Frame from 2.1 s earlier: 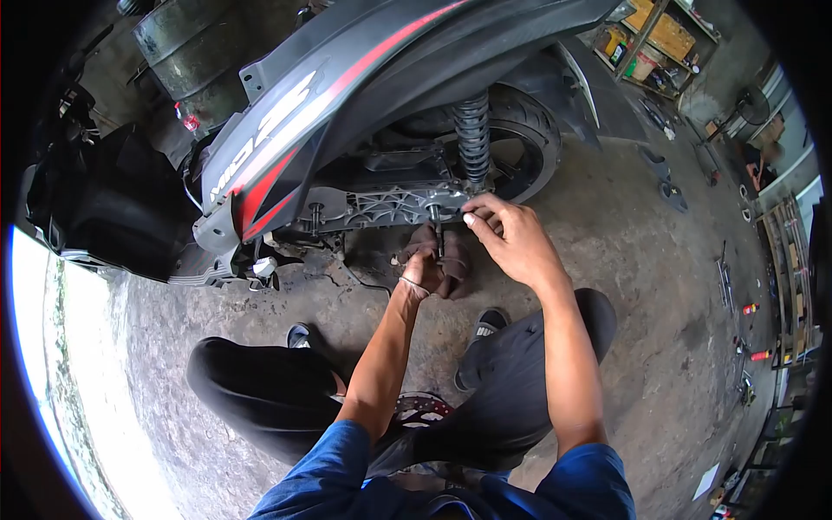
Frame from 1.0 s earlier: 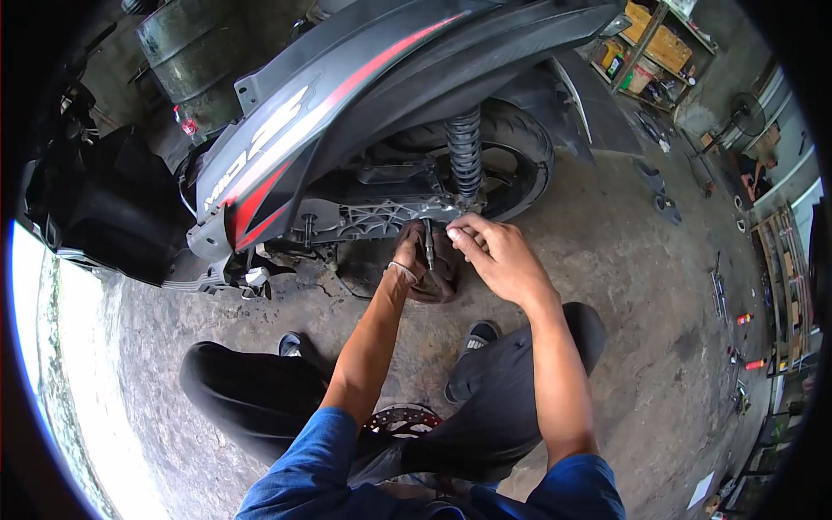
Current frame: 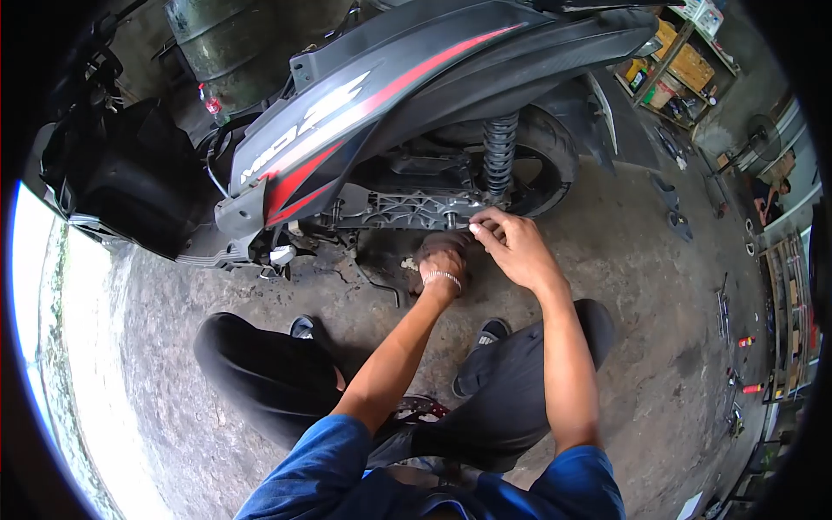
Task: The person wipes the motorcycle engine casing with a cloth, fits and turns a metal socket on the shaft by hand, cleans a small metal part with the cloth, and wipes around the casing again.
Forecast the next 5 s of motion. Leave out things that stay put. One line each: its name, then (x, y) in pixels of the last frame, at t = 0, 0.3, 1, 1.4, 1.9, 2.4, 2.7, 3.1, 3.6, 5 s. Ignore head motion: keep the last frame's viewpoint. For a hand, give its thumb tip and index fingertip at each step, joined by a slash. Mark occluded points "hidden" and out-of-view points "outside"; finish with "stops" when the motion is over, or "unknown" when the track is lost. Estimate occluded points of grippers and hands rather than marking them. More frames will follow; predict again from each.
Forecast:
brown cloth rag: (443, 252) (437, 314) (425, 327) (458, 310) (451, 278) (438, 277) (434, 286) (451, 294) (431, 264) (453, 240)
left hand: (453, 254)/(446, 254) (447, 305)/(446, 300) (391, 278)/(394, 272) (387, 296)/(388, 288) (393, 286)/(388, 274) (390, 287)/(383, 274) (392, 291)/(383, 281) (401, 294)/(391, 285) (397, 292)/(389, 279) (394, 297)/(382, 284)
right hand: (483, 233)/(482, 228) (484, 245)/(482, 242) (460, 308)/(437, 307) (483, 290)/(462, 282) (452, 233)/(458, 242) (449, 230)/(462, 233) (447, 259)/(457, 260) (485, 240)/(470, 259) (450, 231)/(444, 238) (441, 229)/(461, 230)

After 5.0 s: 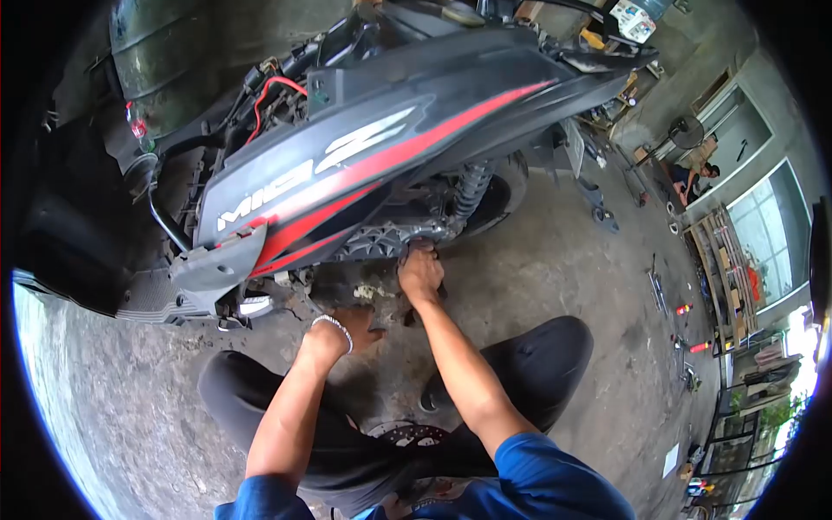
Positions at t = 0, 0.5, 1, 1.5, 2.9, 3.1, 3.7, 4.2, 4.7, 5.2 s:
brown cloth rag: (419, 266) (409, 328) (436, 275) (412, 296) (428, 304) (424, 326) (437, 337) (432, 334) (423, 323) (427, 334)
left hand: (381, 334)/(362, 322) (376, 330)/(360, 318) (378, 335)/(359, 323) (383, 330)/(367, 318) (378, 332)/(364, 323) (382, 337)/(373, 328) (418, 327)/(405, 322) (416, 333)/(420, 323) (413, 317)/(411, 305) (403, 340)/(395, 321)
right hand: (406, 256)/(424, 255) (419, 313)/(426, 313) (417, 256)/(423, 259) (442, 276)/(438, 276) (465, 262)/(450, 271) (454, 288)/(464, 286) (452, 310)/(457, 309) (455, 343)/(454, 335) (438, 317)/(433, 310) (448, 314)/(446, 312)

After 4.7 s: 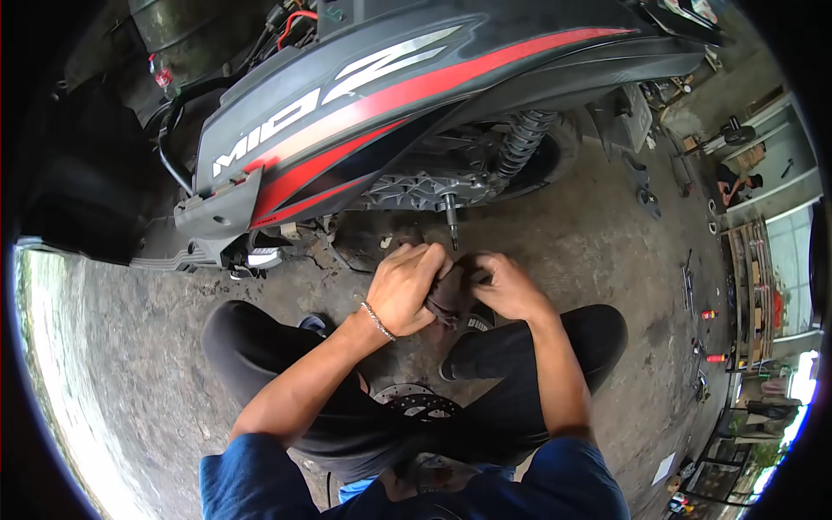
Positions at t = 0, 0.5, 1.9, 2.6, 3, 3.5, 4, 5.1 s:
brown cloth rag: (449, 292) (452, 304) (457, 309) (424, 291) (435, 319) (426, 279) (425, 277) (432, 261)
left hand: (438, 286)/(438, 272) (425, 306)/(419, 285) (446, 281)/(443, 276) (424, 253)/(417, 262) (448, 260)/(447, 260) (420, 251)/(417, 252) (413, 232)/(418, 230) (404, 229)/(409, 225)
right hand: (466, 287)/(462, 278) (478, 284)/(477, 282) (458, 272)/(466, 272) (437, 271)/(436, 266) (461, 261)/(453, 264) (434, 271)/(439, 261) (471, 221)/(475, 215) (476, 194)/(477, 189)

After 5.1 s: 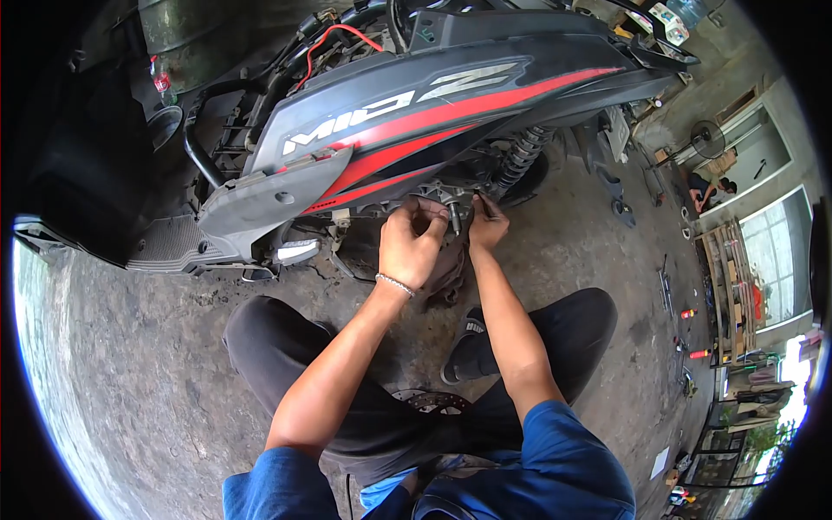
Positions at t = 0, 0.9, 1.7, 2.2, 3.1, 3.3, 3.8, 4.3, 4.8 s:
brown cloth rag: (449, 257) (452, 277) (456, 278) (451, 282) (456, 267) (450, 278) (453, 275) (455, 237) (421, 237)
left hand: (440, 220)/(442, 218) (461, 263)/(449, 269) (466, 265)/(456, 272) (456, 262)/(447, 267) (462, 268)/(451, 274) (458, 289)/(453, 285) (454, 288)/(441, 287) (464, 260)/(451, 263) (417, 274)/(403, 273)
right hand: (479, 202)/(480, 198) (479, 197)/(479, 206) (475, 195)/(467, 203) (482, 192)/(474, 201) (477, 196)/(472, 200) (477, 213)/(472, 219) (489, 210)/(478, 216) (479, 198)/(471, 196) (439, 200)/(438, 196)

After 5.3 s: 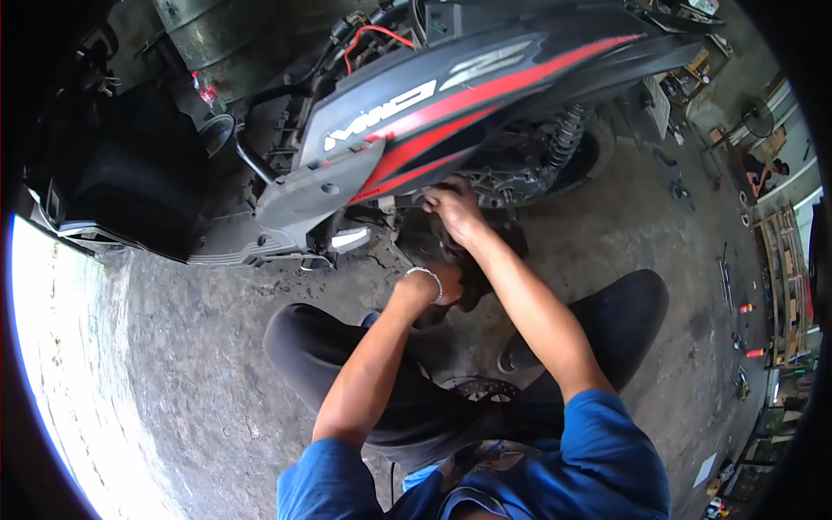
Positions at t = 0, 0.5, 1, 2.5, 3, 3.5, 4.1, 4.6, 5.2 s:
brown cloth rag: (449, 257) (479, 314) (474, 277) (436, 224) (432, 241) (422, 254) (473, 280) (505, 258) (530, 288)
left hand: (466, 287)/(451, 280) (494, 309)/(486, 293) (450, 270)/(437, 253) (463, 297)/(449, 297) (471, 284)/(459, 285) (472, 290)/(457, 287) (472, 283)/(457, 268) (471, 258)/(460, 246) (499, 280)/(501, 275)
right hand: (432, 195)/(428, 191) (514, 307)/(516, 298) (499, 282)/(505, 270) (443, 210)/(452, 203) (447, 219)/(453, 213) (459, 213)/(467, 198) (484, 260)/(487, 261) (538, 229)/(539, 238) (542, 254)/(540, 259)

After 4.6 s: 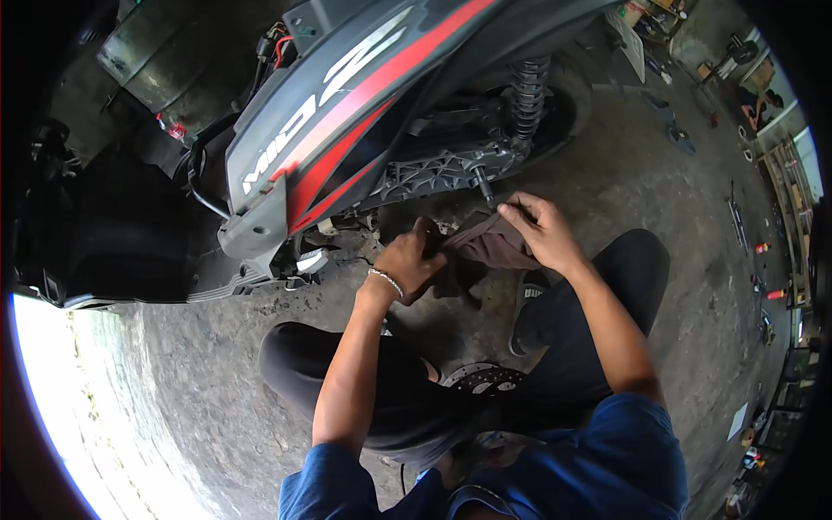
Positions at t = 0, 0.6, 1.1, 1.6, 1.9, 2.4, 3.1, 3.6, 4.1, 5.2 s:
brown cloth rag: (476, 251) (508, 280) (471, 241) (473, 252) (473, 245) (482, 251) (478, 247) (485, 267) (487, 255) (501, 276)
left hand: (440, 255)/(429, 243) (475, 273)/(478, 267) (462, 246)/(459, 229) (468, 246)/(448, 211) (475, 248)/(452, 205) (476, 254)/(467, 206) (479, 257)/(472, 218) (481, 250)/(477, 223) (474, 245)/(471, 222) (486, 253)/(487, 248)
right hand: (505, 214)/(509, 223) (513, 243)/(512, 248) (507, 254)/(504, 245) (501, 244)/(500, 236) (503, 241)/(501, 234) (501, 249)/(501, 250) (495, 251)/(496, 249) (498, 243)/(498, 243) (501, 236)/(501, 232) (507, 241)/(505, 237)

